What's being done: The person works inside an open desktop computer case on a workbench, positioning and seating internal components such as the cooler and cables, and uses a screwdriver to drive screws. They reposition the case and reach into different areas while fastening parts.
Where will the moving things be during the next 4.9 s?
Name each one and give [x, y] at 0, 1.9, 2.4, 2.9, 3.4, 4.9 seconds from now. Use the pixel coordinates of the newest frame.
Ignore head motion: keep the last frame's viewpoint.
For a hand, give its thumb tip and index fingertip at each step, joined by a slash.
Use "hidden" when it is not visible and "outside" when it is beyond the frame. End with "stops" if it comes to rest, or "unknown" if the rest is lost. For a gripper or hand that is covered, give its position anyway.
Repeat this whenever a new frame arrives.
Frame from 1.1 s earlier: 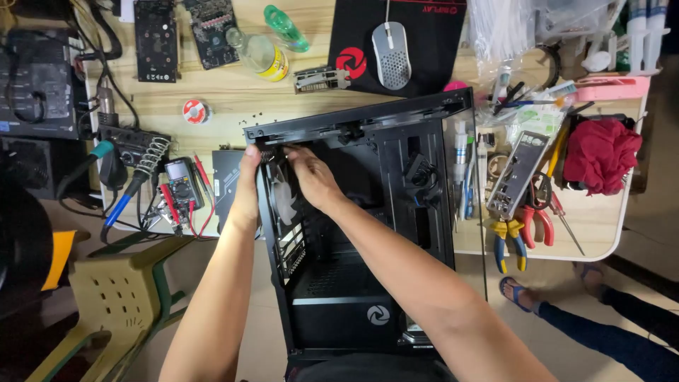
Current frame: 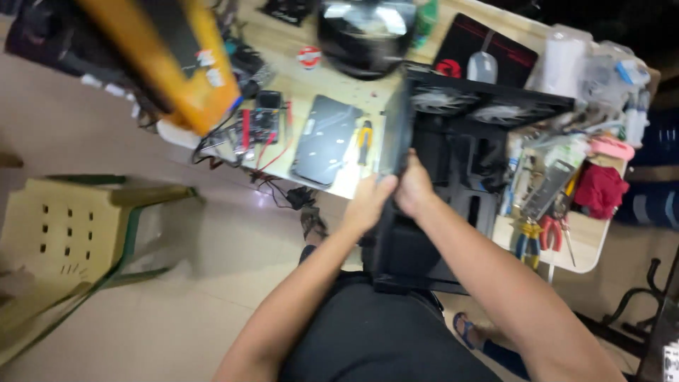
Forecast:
black computer case: [446, 186] [425, 178] stops
left hand: [402, 171]/[390, 169] [295, 324]/[285, 331] [329, 309]/[329, 306] [248, 325]/[249, 324] [265, 232]/[253, 221] unknown
right hand: [405, 146]/[389, 146] outside/[448, 376] [409, 350]/[404, 330] [377, 334]/[376, 324] outside outside

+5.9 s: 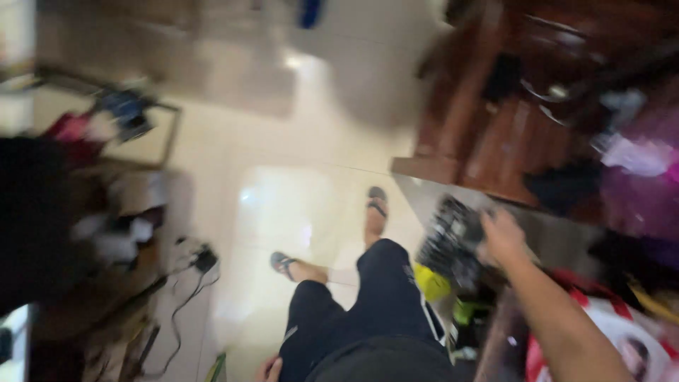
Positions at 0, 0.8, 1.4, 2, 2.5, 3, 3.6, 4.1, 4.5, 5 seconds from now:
black computer case: [32, 223] [32, 223] [32, 223] [32, 223] [32, 223] outside outside outside outside outside
motherboard with tower cooler: [458, 242] outside outside outside outside outside outside outside outside outside
left hand: [280, 354]/[280, 349] outside/[174, 316] outside outside outside [30, 218]/outside outside outside outside outside
right hand: [481, 250]/[481, 209] [291, 364]/[228, 322] outside unknown

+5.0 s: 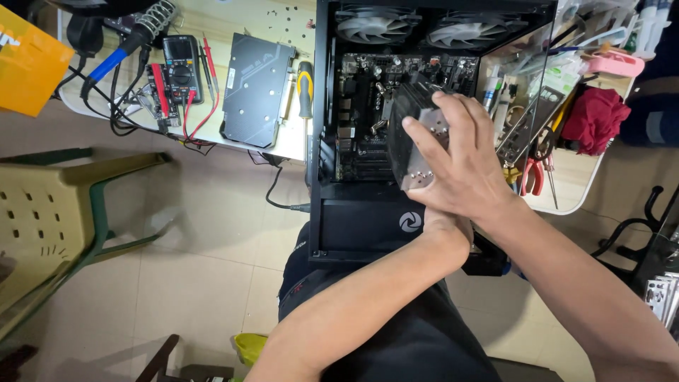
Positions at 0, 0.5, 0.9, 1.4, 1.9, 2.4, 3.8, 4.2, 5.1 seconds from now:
motherboard with tower cooler: [408, 122] [398, 124] [403, 124] [393, 119] [379, 118] [384, 115] [381, 119] [384, 117] [386, 115]
left hand: [448, 238]/[443, 223] [454, 235]/[445, 218] [456, 224]/[442, 218] [446, 220]/[441, 216] [439, 225]/[441, 216] [442, 229]/[436, 215] [397, 146]/[430, 50] [396, 143]/[430, 55] [394, 141]/[435, 55]
right hand: [416, 162]/[411, 122] [397, 166]/[390, 90] [410, 158]/[395, 84] [387, 147]/[375, 68] [369, 147]/[361, 65] [374, 149]/[369, 51] [440, 208]/[412, 182] [440, 203]/[426, 198] [425, 130]/[445, 113]

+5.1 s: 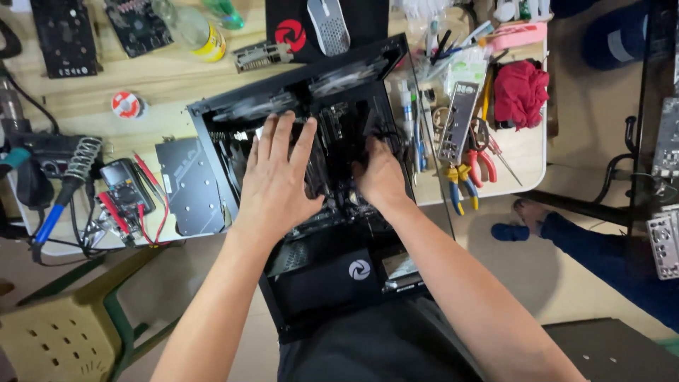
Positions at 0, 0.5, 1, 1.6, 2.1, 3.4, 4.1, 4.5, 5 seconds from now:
black cable bundle: [384, 146] [384, 149] [384, 149] [384, 149] [384, 148] [367, 152] [368, 143] [370, 139] [368, 146]
left hand: [316, 198]/[313, 120] [314, 204]/[309, 128] [317, 203]/[312, 128] [355, 180]/[350, 147] [408, 166]/[389, 155] [374, 165]/[375, 169] [380, 165]/[378, 150] [386, 154]/[382, 152] [362, 145]/[368, 146]
right hand: [356, 164]/[371, 141] [321, 127]/[316, 111] [326, 115]/[321, 105] [464, 181]/[459, 167] [429, 239]/[444, 204] stops

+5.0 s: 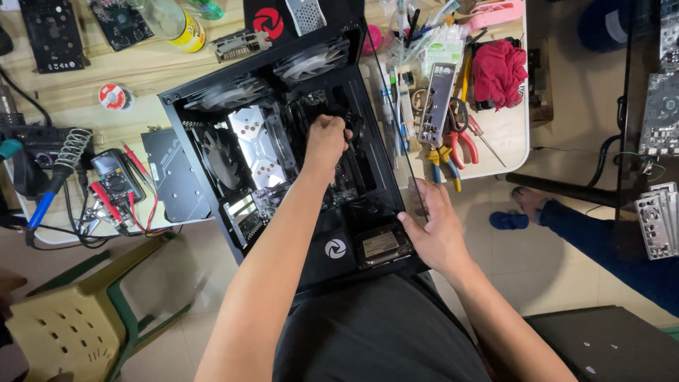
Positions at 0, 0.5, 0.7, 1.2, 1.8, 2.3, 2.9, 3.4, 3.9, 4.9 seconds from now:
left hand: [339, 125]/[346, 126] [362, 172]/[347, 144] [327, 200]/[327, 182] [292, 189]/[272, 104] [281, 172]/[263, 99] [281, 169]/[265, 96] stops
right hand: [404, 214]/[416, 182] [403, 215]/[416, 182] [400, 215]/[416, 179] [345, 142]/[325, 103] [354, 136]/[349, 117] [349, 157]/[347, 155] [320, 196]/[339, 195] [338, 203]/[347, 198] [350, 206]/[346, 196] [380, 216]/[357, 203]

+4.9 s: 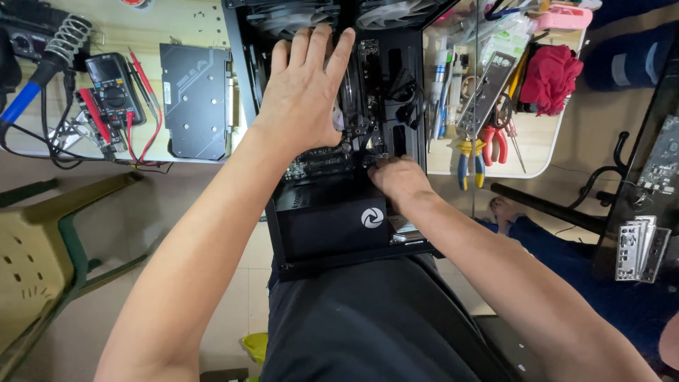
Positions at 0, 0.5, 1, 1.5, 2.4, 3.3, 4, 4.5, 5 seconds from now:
motherboard with tower cooler: [327, 111] [328, 107] [328, 107] [328, 107] [330, 102] [341, 101] [347, 107] [348, 106] [355, 109]
left hand: [336, 125]/[348, 30] [348, 149]/[347, 35] [263, 205]/[228, 177] [276, 251]/[264, 212] [333, 156]/[292, 113] [309, 46]/[316, 38] [329, 49]/[328, 41] [307, 66]/[289, 57] [306, 87]/[294, 69]
right hand: [402, 196]/[379, 179] [405, 191]/[390, 194] [392, 205]/[382, 194] [398, 208]/[394, 198] [297, 123]/[336, 31] [313, 123]/[349, 38] [324, 126]/[363, 50] [327, 130]/[367, 53] [328, 130]/[368, 53]

